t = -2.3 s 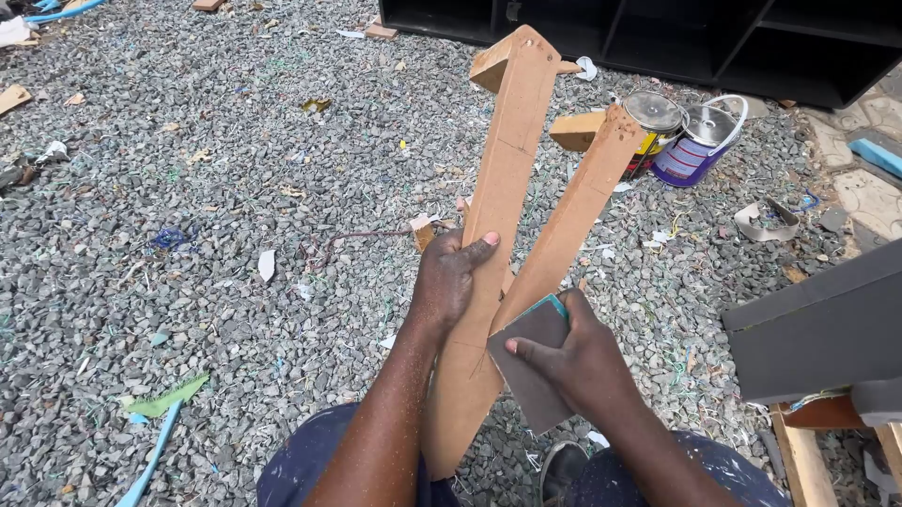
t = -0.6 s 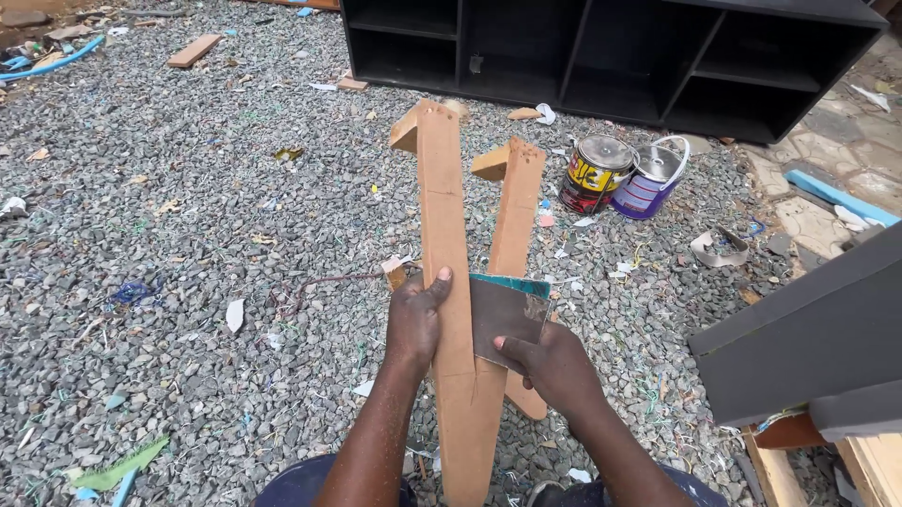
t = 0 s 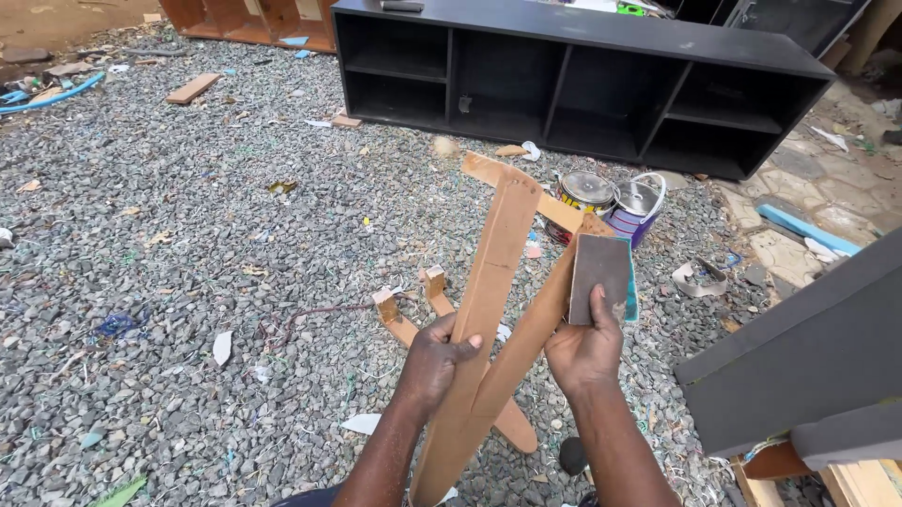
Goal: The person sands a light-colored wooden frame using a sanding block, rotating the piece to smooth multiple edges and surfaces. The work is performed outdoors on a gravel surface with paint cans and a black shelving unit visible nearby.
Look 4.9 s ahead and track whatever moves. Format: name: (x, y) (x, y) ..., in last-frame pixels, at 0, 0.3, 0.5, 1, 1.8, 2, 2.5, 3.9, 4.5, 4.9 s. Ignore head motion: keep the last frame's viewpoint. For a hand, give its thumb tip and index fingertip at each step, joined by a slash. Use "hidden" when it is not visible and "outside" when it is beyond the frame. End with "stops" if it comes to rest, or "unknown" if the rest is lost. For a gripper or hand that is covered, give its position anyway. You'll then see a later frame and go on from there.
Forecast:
V-shaped wooden frame: (482, 317) (487, 293) (500, 351) (510, 365) (445, 339) (438, 343) (438, 343) (399, 320) (368, 341) (377, 337)
dark sanding pad with teal edge: (602, 279) (619, 305) (593, 298) (567, 312) (533, 292) (490, 319) (477, 342) (494, 351) (498, 345) (604, 315)
left hand: (488, 339)/(488, 322) (491, 321)/(477, 309) (476, 316)/(449, 303) (462, 351)/(453, 376) (416, 290)/(458, 304) (392, 292)/(423, 274) (389, 291)/(444, 311) (420, 312)/(465, 329) (440, 333)/(445, 358) (430, 316)/(445, 353)
right hand: (601, 282)/(588, 273) (625, 300)/(598, 297) (607, 300)/(584, 302) (566, 318)/(552, 308) (507, 324)/(505, 326) (485, 345)/(517, 386) (483, 354)/(479, 318) (487, 403)/(474, 359) (495, 374)/(484, 353) (635, 302)/(624, 299)

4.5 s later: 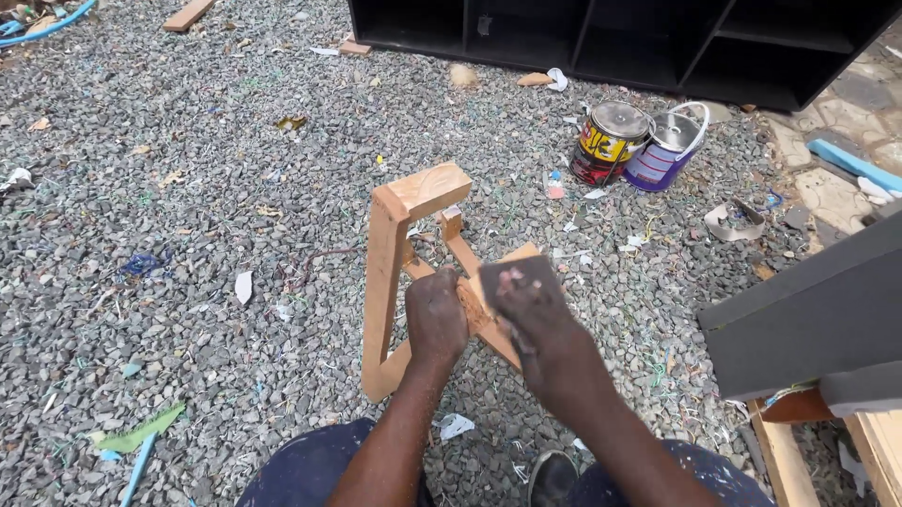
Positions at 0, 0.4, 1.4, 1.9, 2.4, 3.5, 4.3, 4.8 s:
V-shaped wooden frame: (383, 282) (392, 278) (387, 267) (395, 268) (399, 283) (431, 286) (430, 247) (432, 263)
dark sanding pad with teal edge: (519, 289) (638, 260) (573, 287) (566, 286) (543, 291) (640, 248) (529, 322) (507, 319)
left hand: (458, 276)/(462, 302) (448, 258)/(463, 297) (472, 275)/(483, 312) (474, 276)/(484, 316) (487, 280)/(503, 323) (500, 285)/(486, 315) (455, 240)/(472, 278) (420, 245)/(434, 247)
right hand: (515, 318)/(504, 297) (676, 246)/(662, 243) (539, 265)/(606, 265) (564, 271)/(602, 238) (532, 278)/(556, 259) (636, 261)/(675, 267) (496, 346)/(516, 294) (483, 328)/(493, 278)

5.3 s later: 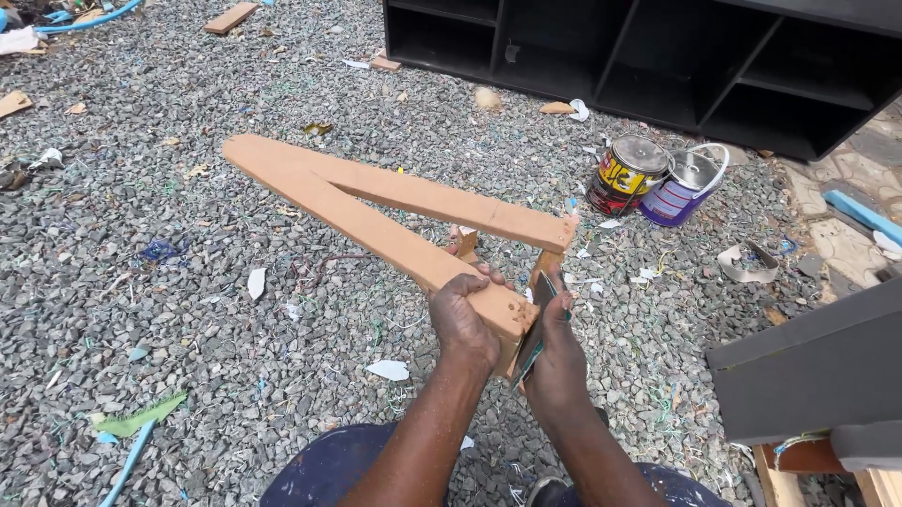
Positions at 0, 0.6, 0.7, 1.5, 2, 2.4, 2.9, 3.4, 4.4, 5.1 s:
V-shaped wooden frame: (402, 246) (381, 241) (378, 243) (385, 254) (398, 283) (403, 275) (407, 262) (430, 249) (438, 219) (462, 203)
dark sanding pad with teal edge: (534, 328) (531, 332) (536, 312) (544, 309) (547, 287) (541, 308) (534, 338) (556, 322) (516, 321) (523, 313)
left hand: (486, 285)/(459, 253) (479, 282)/(473, 273) (474, 282)/(470, 272) (482, 286)/(471, 269) (471, 297)/(465, 285) (460, 288)/(459, 277) (476, 292)/(477, 277) (448, 254)/(486, 265) (447, 244)/(473, 256) (484, 252)/(495, 261)
right hand: (562, 297)/(547, 262) (567, 295)/(549, 284) (580, 275)/(549, 265) (587, 272)/(545, 253) (557, 271)/(559, 246) (524, 297)/(541, 262) (565, 281)/(554, 263) (604, 288)/(539, 298) (526, 338)/(505, 288) (545, 310)/(496, 309)

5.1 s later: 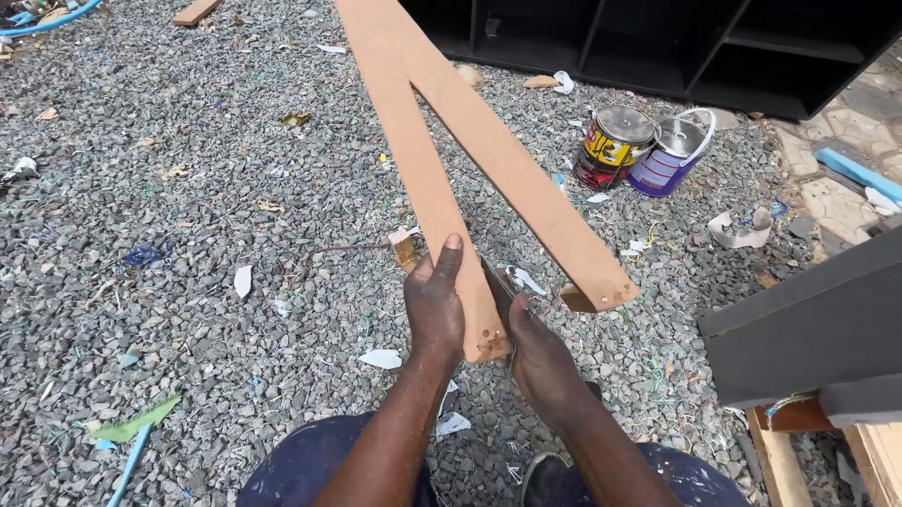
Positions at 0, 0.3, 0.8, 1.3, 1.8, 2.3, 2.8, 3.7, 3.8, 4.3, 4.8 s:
V-shaped wooden frame: (430, 190) (447, 193) (426, 181) (445, 250) (481, 267) (468, 263) (488, 227) (482, 204) (480, 207) (476, 205) (469, 247)
dark sanding pad with teal edge: (499, 299) (506, 316) (482, 308) (501, 321) (492, 332) (517, 298) (535, 295) (526, 294) (525, 293) (517, 290) (526, 300)
left hand: (455, 239)/(469, 247) (464, 241)/(477, 257) (432, 220)/(446, 244) (449, 256)/(467, 262) (441, 269)/(457, 279) (474, 279)/(487, 274) (497, 275)/(499, 282) (493, 280)/(498, 277) (492, 281)/(497, 278) (494, 281)/(499, 278) (448, 246)/(485, 257)
right hand: (518, 295)/(473, 296) (521, 296)/(477, 293) (499, 338)/(489, 300) (473, 322)/(492, 275) (482, 335)/(485, 299) (526, 298)/(491, 299) (573, 268)/(540, 285) (514, 294)/(510, 253) (503, 305)/(507, 252) (463, 353)/(481, 256) (554, 299)/(521, 272)

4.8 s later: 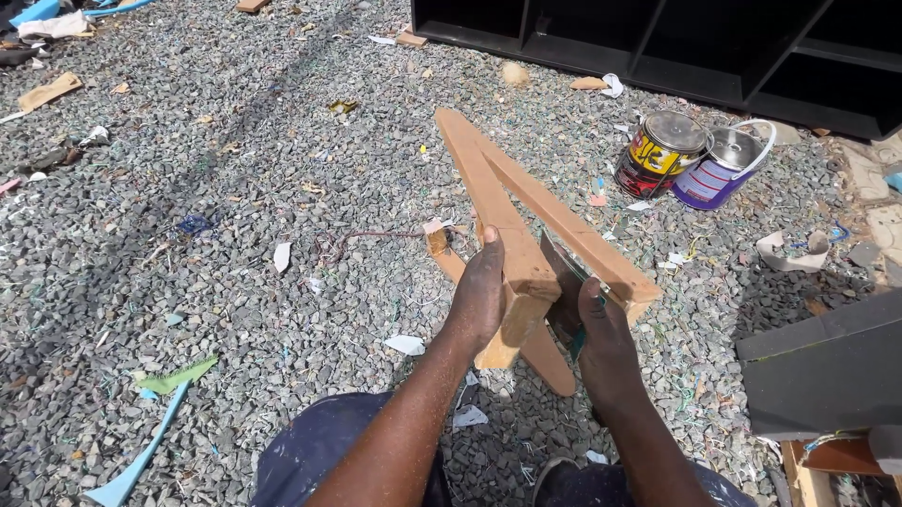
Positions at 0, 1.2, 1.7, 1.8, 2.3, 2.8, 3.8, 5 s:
V-shaped wooden frame: (510, 237) (534, 261) (431, 204) (413, 199) (352, 217) (336, 238) (309, 172) (330, 177)
dark sanding pad with teal edge: (564, 293) (570, 287) (522, 317) (504, 324) (529, 306) (555, 350) (504, 322) (506, 321)
left hand: (490, 232)/(524, 248) (531, 293)/(529, 315) (394, 220)/(463, 205) (397, 221)/(447, 234) (418, 232)/(435, 251) (411, 212)/(417, 256) (433, 216)/(448, 253) (439, 216)/(461, 256)
right hand: (594, 293)/(561, 266) (535, 292)/(554, 254) (505, 340)/(502, 284) (488, 349)/(496, 292) (515, 316)/(533, 275) (585, 291)/(553, 300) (501, 351)/(501, 307) (494, 349)/(491, 307)

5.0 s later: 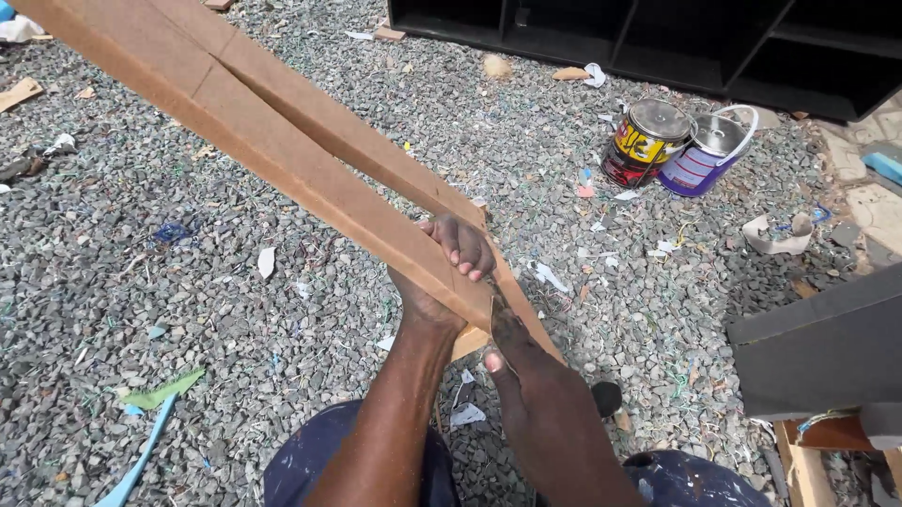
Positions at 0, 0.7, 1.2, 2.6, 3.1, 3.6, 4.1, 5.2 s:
V-shaped wooden frame: (310, 183) (304, 190) (300, 193) (372, 238) (390, 243) (420, 256) (458, 269) (457, 256)
dark sanding pad with teal edge: (500, 327) (502, 308) (509, 303) (539, 321) (535, 336) (541, 306) (552, 322) (547, 292)
left hand: (427, 220)/(451, 261) (431, 226)/(453, 264) (435, 226)/(456, 261) (427, 237)/(431, 259) (427, 251)/(443, 253) (436, 251)/(464, 258) (471, 255)/(469, 257) (484, 231)/(505, 249)
right hand: (490, 357)/(484, 312) (502, 339)/(495, 300) (512, 311)/(507, 283) (557, 302)/(526, 289) (547, 306)/(515, 295) (518, 311)/(514, 285) (564, 283)/(544, 291) (538, 299)/(530, 270)

